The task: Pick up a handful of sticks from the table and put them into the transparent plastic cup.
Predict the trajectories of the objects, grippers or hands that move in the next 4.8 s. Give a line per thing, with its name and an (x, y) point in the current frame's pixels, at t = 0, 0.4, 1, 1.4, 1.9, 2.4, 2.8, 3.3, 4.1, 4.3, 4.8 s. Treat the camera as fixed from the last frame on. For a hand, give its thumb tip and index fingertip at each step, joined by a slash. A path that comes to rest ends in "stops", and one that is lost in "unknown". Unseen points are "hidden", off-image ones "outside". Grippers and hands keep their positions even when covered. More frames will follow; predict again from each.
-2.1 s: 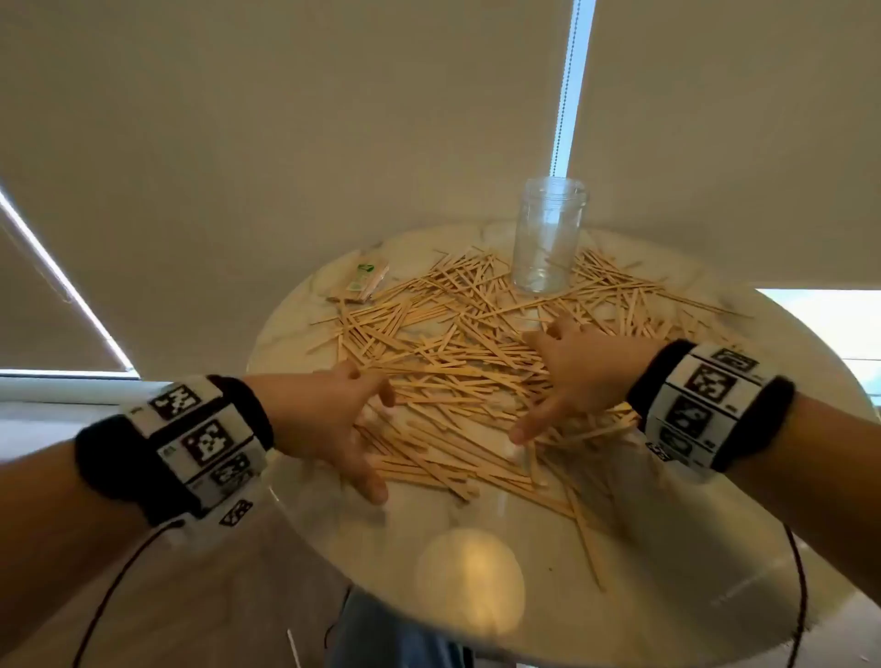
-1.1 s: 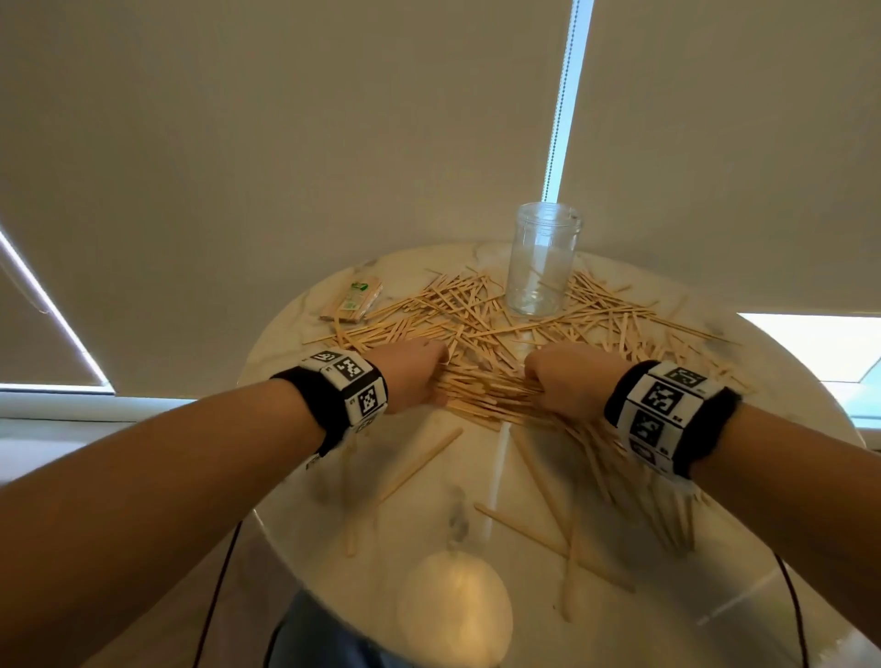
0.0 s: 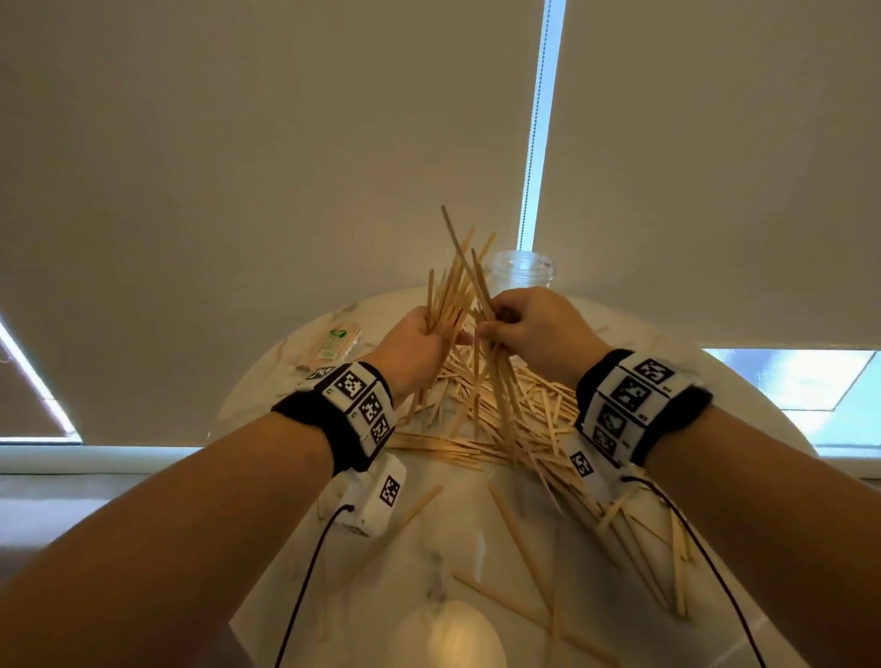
bundle of wooden sticks: (468, 317) (456, 314) (405, 302) (417, 284) (405, 264) (348, 266) (471, 305) (487, 345) (445, 300) (436, 299) (469, 333)
left hand: (453, 317)/(459, 322) (447, 286)/(466, 297) (414, 286)/(417, 290) (425, 274)/(431, 278) (406, 247)/(414, 247) (360, 252)/(370, 263) (477, 291)/(488, 309) (528, 343)/(502, 366) (452, 257)/(454, 268) (440, 260)/(444, 273) (418, 243)/(414, 260)
right hand: (476, 325)/(480, 330) (458, 306)/(453, 319) (460, 359)/(458, 326) (421, 381)/(428, 331) (437, 344)/(437, 330) (497, 350)/(486, 368) (483, 278)/(468, 296) (501, 266)/(487, 288) (444, 387)/(458, 359) (437, 377)/(449, 357) (475, 351)/(491, 372)

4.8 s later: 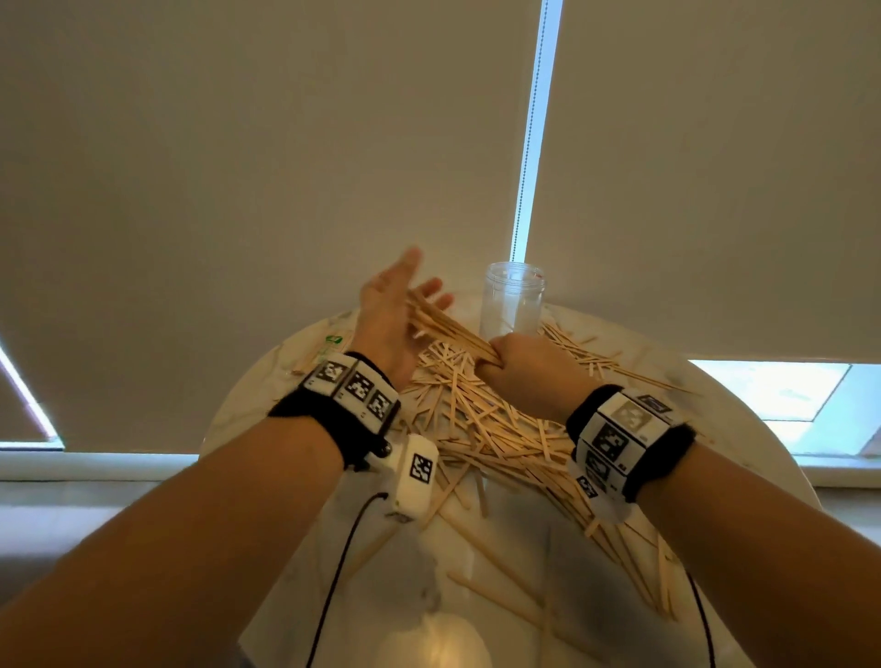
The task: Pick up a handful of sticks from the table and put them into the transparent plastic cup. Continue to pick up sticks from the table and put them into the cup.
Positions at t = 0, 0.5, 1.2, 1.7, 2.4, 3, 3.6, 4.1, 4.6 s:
bundle of wooden sticks: (465, 339) (476, 357) (483, 357) (472, 361) (534, 292) (506, 297) (512, 327) stops
left hand: (418, 252)/(413, 268) (462, 302)/(480, 324) (471, 329)/(466, 350) (457, 318)/(445, 346) (472, 280)/(477, 307) (546, 287)/(508, 285) (531, 297)/(512, 284) (474, 334)/(449, 337) (352, 511)/(303, 505)
right hand: (470, 357)/(486, 377) (481, 366)/(490, 375) (491, 367)/(509, 364) (445, 375)/(476, 386) (558, 272)/(577, 307) (505, 275)/(521, 276) (507, 272)/(514, 272) (496, 384)/(531, 391) (516, 488)/(560, 466)

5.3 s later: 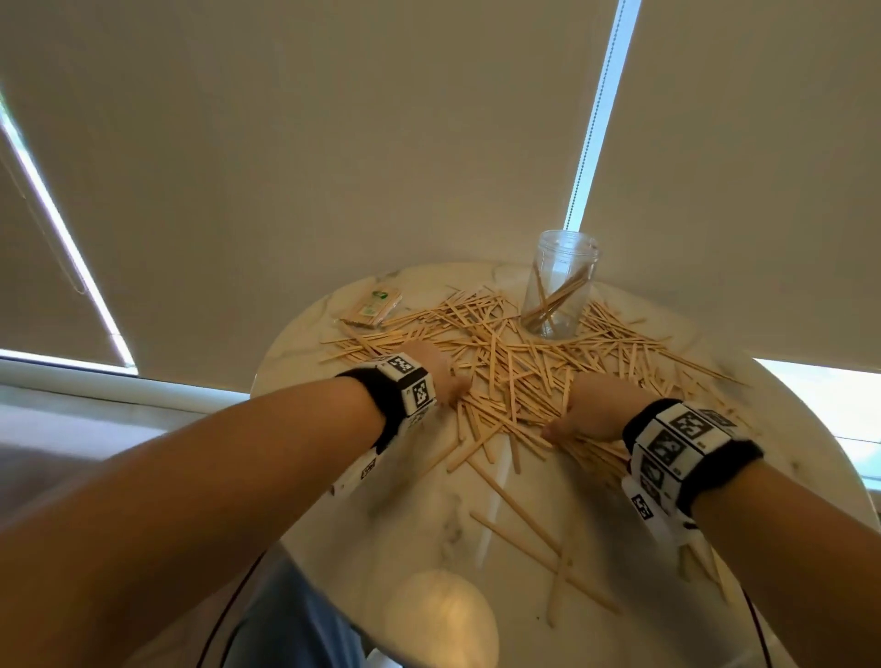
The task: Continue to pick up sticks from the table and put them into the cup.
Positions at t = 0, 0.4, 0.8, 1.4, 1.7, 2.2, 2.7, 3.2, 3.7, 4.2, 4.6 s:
bundle of wooden sticks: hidden hidden hidden (548, 402) (558, 380) (524, 317) (490, 298) (520, 305) (534, 308) (479, 284) (484, 273)
right hand: (535, 428)/(577, 427) (546, 420)/(570, 411) (549, 422)/(570, 415) (575, 416)/(578, 418) (570, 398)/(586, 411) (531, 332)/(523, 342) (521, 316)/(526, 307) (535, 258)/(559, 212) (563, 209)/(544, 222) (495, 313)/(508, 321) (491, 360)/(488, 371)

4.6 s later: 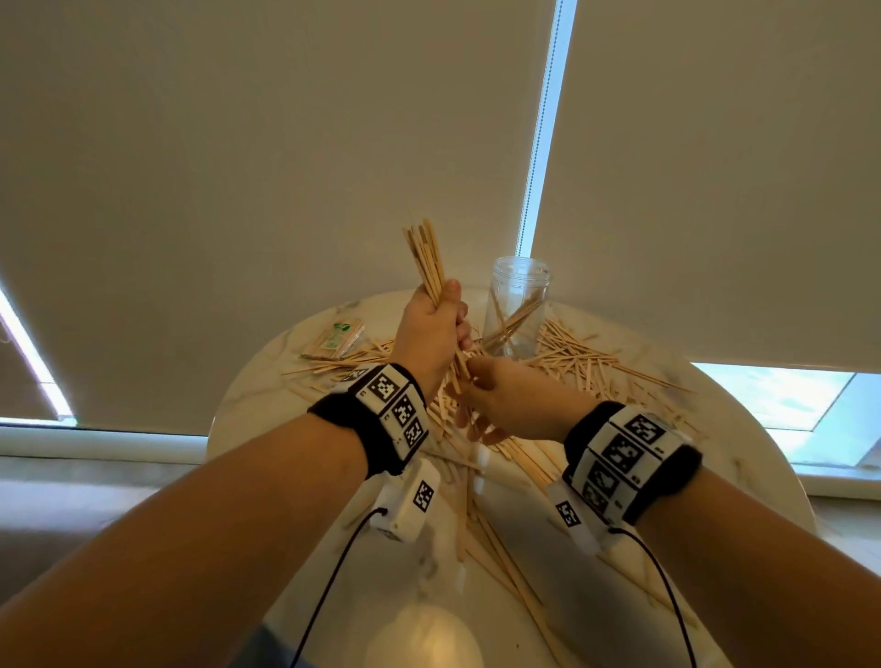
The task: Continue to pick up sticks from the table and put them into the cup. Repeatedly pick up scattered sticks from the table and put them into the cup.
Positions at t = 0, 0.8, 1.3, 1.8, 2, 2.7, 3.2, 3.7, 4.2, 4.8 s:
bundle of wooden sticks: (442, 306) (482, 343) (494, 337) (437, 286) (440, 287) (487, 331) (522, 270) (513, 287) (519, 326) hidden
left hand: (454, 282)/(458, 296) (513, 342)/(495, 368) (535, 350)/(518, 323) (431, 226)/(438, 254) (442, 246)/(449, 273) (471, 279)/(491, 303) (470, 257)/(481, 274) (536, 305)/(501, 270) (530, 303)/(498, 272) (448, 441)/(404, 428)
right hand: (455, 389)/(453, 400) (508, 240)/(503, 266) (490, 288)/(505, 322) (452, 361)/(467, 338) (446, 346)/(455, 332) (495, 340)/(507, 354) (518, 264)/(531, 277) (505, 276)/(523, 270) (509, 265)/(516, 268) (535, 411)/(603, 418)

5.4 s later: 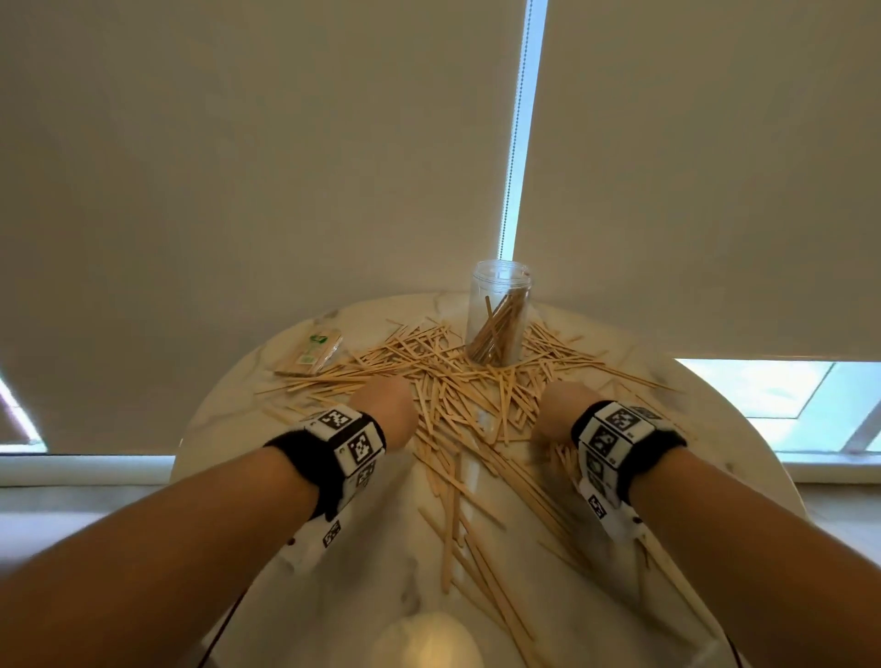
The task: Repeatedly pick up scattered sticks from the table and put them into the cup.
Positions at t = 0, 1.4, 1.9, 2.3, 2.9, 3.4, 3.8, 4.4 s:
bundle of wooden sticks: hidden (519, 388) (468, 357) (436, 341) (457, 346) (459, 335) (450, 341) (438, 321)
left hand: (403, 407)/(397, 423) (430, 352)/(428, 366) (500, 344)/(484, 362) (442, 320)/(444, 327) (473, 327)/(485, 332) (473, 328)/(478, 342) (456, 322)/(462, 319) (447, 306)/(451, 312)
right hand: (528, 441)/(552, 422) (535, 408)/(541, 420) (478, 387)/(471, 393) (447, 407)/(451, 411) (479, 327)/(479, 330) (482, 341)/(470, 346) (474, 356)/(468, 373) (454, 401)/(460, 412)

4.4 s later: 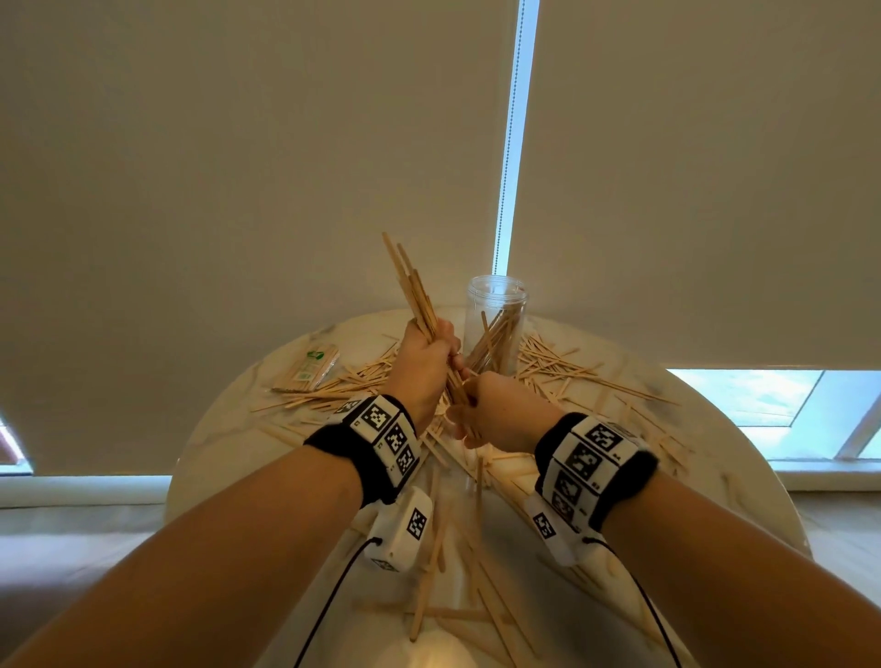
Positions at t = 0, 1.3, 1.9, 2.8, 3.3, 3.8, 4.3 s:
bundle of wooden sticks: (435, 337) (439, 356) (425, 334) (446, 347) (475, 372) (480, 375) (473, 369)
left hand: (444, 323)/(447, 329) (450, 294)/(454, 310) (418, 290)/(420, 297) (442, 286)/(415, 292) (457, 299)/(473, 347) (494, 334)/(464, 365) (416, 303)/(447, 340)
right hand: (452, 417)/(458, 428) (469, 338)/(480, 310) (440, 415)/(461, 411) (460, 368)/(480, 394) (484, 396)/(490, 404) (481, 384)/(491, 381) (482, 367)/(501, 383)

